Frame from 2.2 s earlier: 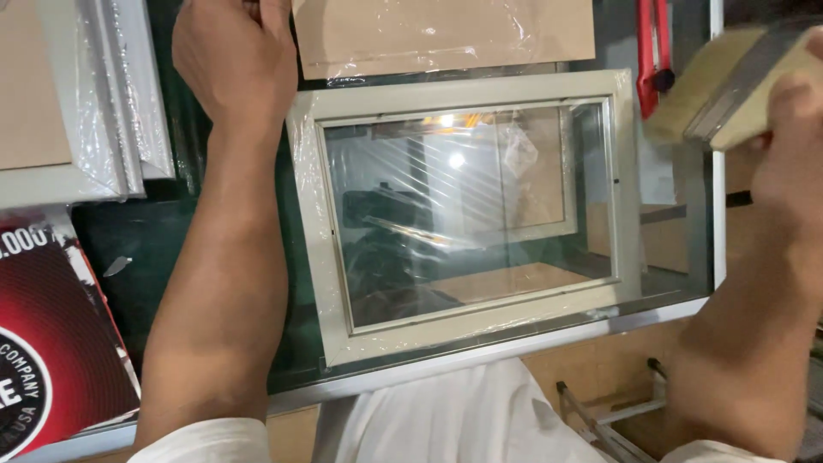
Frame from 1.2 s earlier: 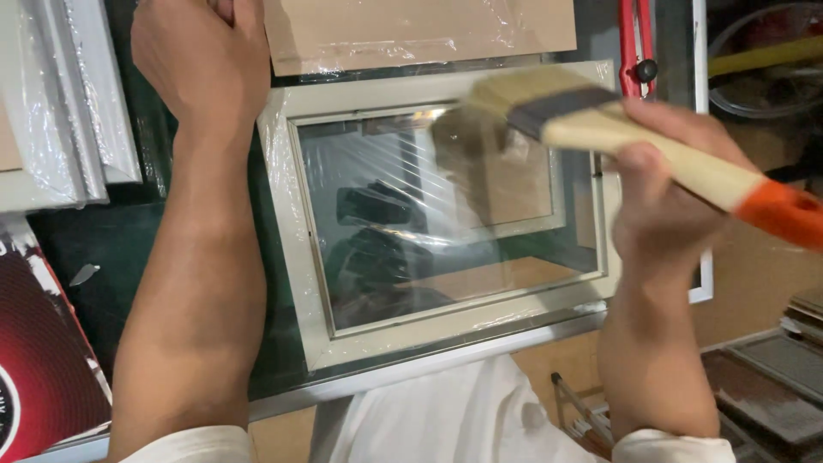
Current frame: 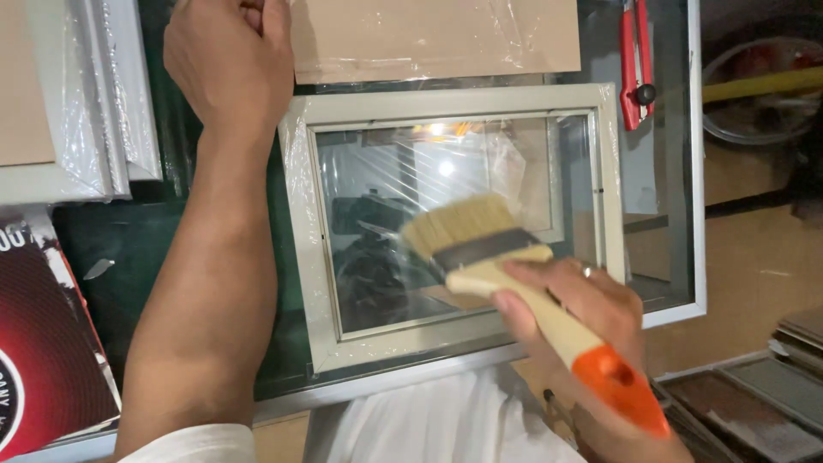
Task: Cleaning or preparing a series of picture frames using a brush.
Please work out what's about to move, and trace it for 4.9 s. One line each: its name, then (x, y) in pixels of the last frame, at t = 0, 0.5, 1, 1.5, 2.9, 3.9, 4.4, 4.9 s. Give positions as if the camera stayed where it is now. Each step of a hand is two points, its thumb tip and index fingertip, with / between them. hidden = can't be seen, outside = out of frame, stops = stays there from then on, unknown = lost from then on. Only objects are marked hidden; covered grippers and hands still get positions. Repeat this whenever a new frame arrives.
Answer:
wide paintbrush with orange-tipped handle: (527, 298) (487, 179) (430, 385) (563, 292) (570, 181) (510, 217) (408, 208) (402, 226)
left hand: outside/(259, 34) outside/(256, 36) outside/(267, 41) (270, 0)/(256, 19) outside/(261, 35) outside/(245, 9) (419, 231)/(434, 196) (413, 272)/(409, 239)
right hand: (499, 295)/(511, 270) (450, 204)/(473, 146) (413, 404)/(411, 374) (537, 295)/(528, 248) (540, 169)/(546, 124) (493, 249)/(487, 221) (536, 168)/(518, 122) (689, 27)/(667, 53)

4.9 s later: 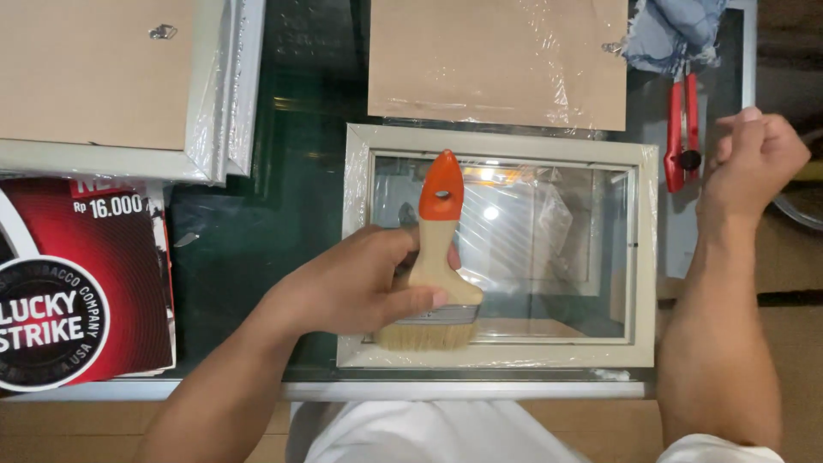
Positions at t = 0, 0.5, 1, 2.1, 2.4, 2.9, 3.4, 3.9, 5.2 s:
wide paintbrush with orange-tipped handle: (433, 261) (438, 174) (502, 272) (585, 181) (628, 106) (645, 165) (656, 260) hidden (531, 206)
left hand: (437, 304)/(438, 274) (437, 210)/(434, 185) (487, 300)/(502, 282) (575, 211)/(581, 183) (613, 131)/(622, 115) (638, 182)/(660, 143) (652, 277)/(649, 260) (644, 112)/(642, 128) (550, 224)/(558, 211)
right hand: (747, 110)/(723, 132) (720, 123)/(708, 131) (713, 125)/(702, 131) (637, 137)/(631, 159) (641, 131)/(629, 148) (677, 131)/(651, 136) (741, 143)/(718, 107) (725, 150)/(687, 101) (674, 145)/(637, 135)

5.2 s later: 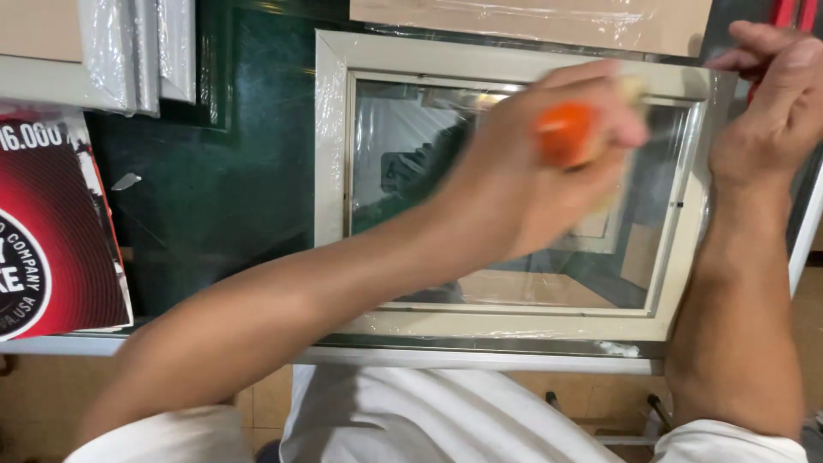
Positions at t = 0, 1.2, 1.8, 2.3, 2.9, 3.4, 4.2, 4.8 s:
wide paintbrush with orange-tipped handle: (585, 141) (178, 291) outside (551, 101) (667, 102) (693, 196) outside (316, 48)
left hand: (608, 168)/(625, 152) (252, 293)/(267, 263) outside (551, 139)/(547, 118) (660, 131)/(653, 107) (677, 223)/(688, 206) outside (353, 53)/(343, 27)
right hand: (808, 57)/(745, 40) outside outside outside outside outside outside outside

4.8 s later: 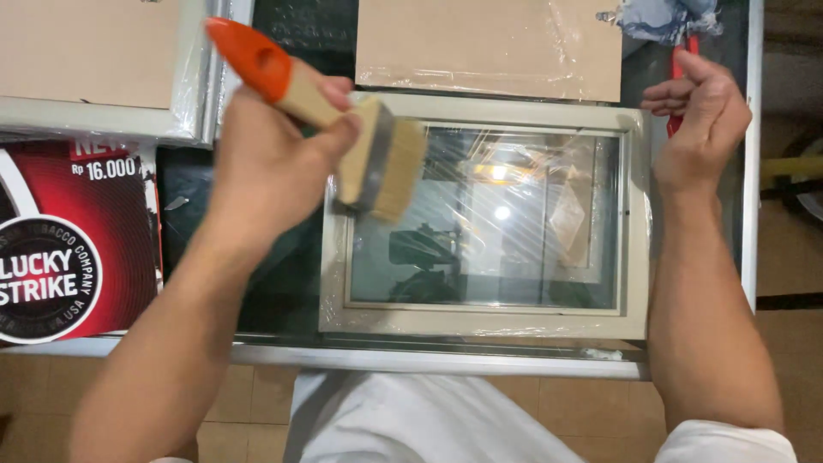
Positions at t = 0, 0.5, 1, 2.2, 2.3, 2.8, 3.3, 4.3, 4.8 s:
wide paintbrush with orange-tipped handle: (328, 122) (510, 200) (771, 110) (439, 358) (479, 316) (731, 312) (419, 158) (532, 208) (510, 274)
left hand: (350, 126)/(344, 110) (519, 240)/(511, 180) (337, 79)/(330, 84) (337, 66)/(332, 84) (337, 66)/(330, 86) (349, 66)/(333, 89) (341, 75)/(333, 91) stops
right hand: (715, 79)/(674, 58) (585, 228)/(579, 172) (720, 121)/(744, 106) (395, 386)/(348, 336) (414, 340)/(387, 265) (694, 314)/(679, 258) (387, 166)/(383, 109) (493, 209)/(494, 156) (467, 266)/(471, 201)

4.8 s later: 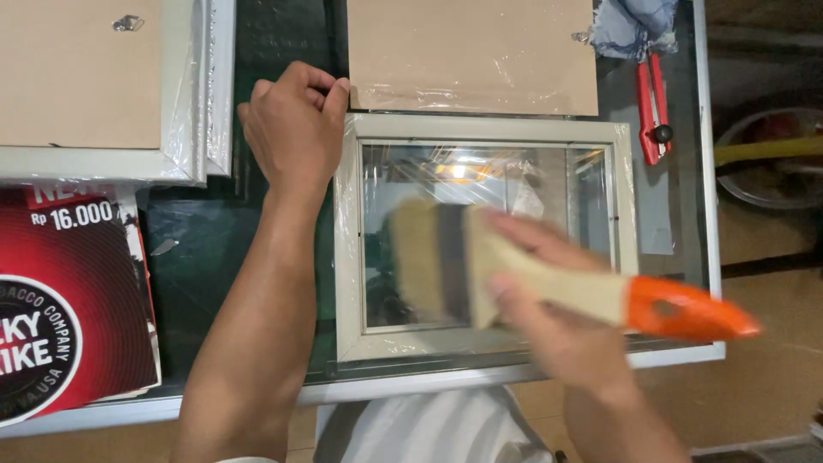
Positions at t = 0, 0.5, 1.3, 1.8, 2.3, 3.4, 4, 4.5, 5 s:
wide paintbrush with orange-tipped handle: (553, 286) (752, 268) (767, 244) (666, 350) (509, 226) (613, 357) (388, 381) (707, 226) (744, 175)
left hand: (338, 87)/(331, 99) (341, 84)/(331, 96) (341, 83)/(332, 97) (336, 82)/(328, 97) (334, 84)/(326, 98) (328, 75)/(323, 93) (325, 79)/(319, 95) (371, 112)/(348, 110) (367, 101)/(346, 118)
right hand: (507, 280)/(507, 218) (708, 262)/(725, 217) (730, 246)/(745, 200) (645, 373)/(613, 328) (491, 239)/(476, 203) (598, 377)/(558, 352) (432, 377)/(376, 355) (684, 223)/(686, 206) (714, 167)/(732, 150)

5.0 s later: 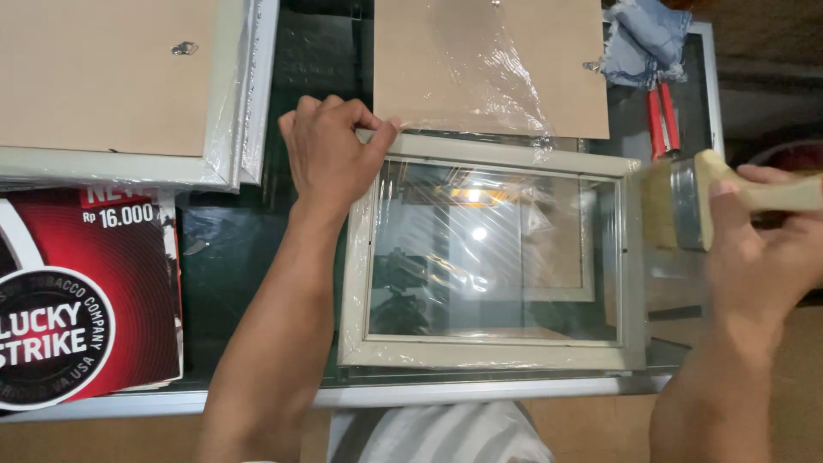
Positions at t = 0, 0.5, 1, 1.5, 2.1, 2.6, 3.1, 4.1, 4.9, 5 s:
wide paintbrush with orange-tipped handle: (752, 197) (654, 207) (545, 212) (723, 207) (462, 242) (697, 237) (596, 277) (454, 281) (742, 178) (739, 179)
left hand: (393, 122)/(373, 137) (379, 113)/(366, 136) (376, 111)/(366, 134) (374, 115)/(369, 119) (370, 117)/(364, 122) (370, 110)/(366, 121) (366, 108)/(362, 121) (360, 103)/(357, 114) (380, 115)/(370, 114) (398, 130)/(377, 117)
right hand: (722, 188)/(740, 172) (640, 200)/(642, 185) (535, 213)/(544, 192) (705, 201)/(704, 181) (443, 249)/(438, 224) (670, 227)/(668, 218) (578, 277)/(576, 256) (430, 283)/(423, 265) (731, 170)/(740, 160) (718, 174)/(740, 151)

